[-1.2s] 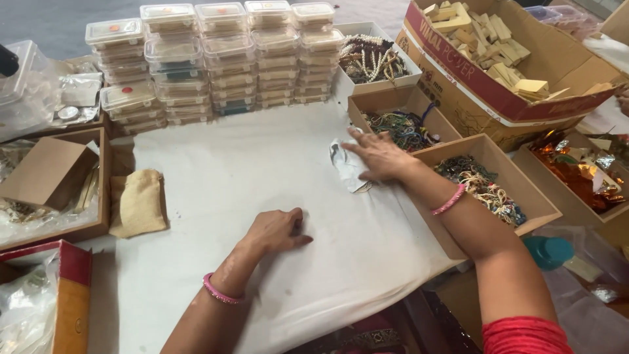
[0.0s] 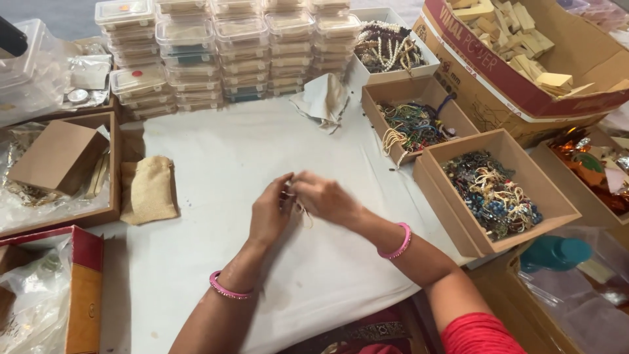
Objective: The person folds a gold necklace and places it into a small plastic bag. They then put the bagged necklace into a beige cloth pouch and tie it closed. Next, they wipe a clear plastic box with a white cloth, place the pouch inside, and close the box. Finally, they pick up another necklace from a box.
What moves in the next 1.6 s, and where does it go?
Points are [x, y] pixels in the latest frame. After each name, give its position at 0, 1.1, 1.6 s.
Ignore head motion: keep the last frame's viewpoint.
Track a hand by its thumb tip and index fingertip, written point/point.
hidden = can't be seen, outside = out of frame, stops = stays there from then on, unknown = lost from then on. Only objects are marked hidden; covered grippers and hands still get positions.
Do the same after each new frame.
dark bead necklace with cream cords: [296, 202] [293, 186] [287, 191]
left hand: [293, 196]/[290, 174] [254, 183]/[254, 175] [262, 182]/[259, 176]
right hand: [302, 191]/[296, 188] [300, 156]/[294, 147] [287, 198]/[299, 191]

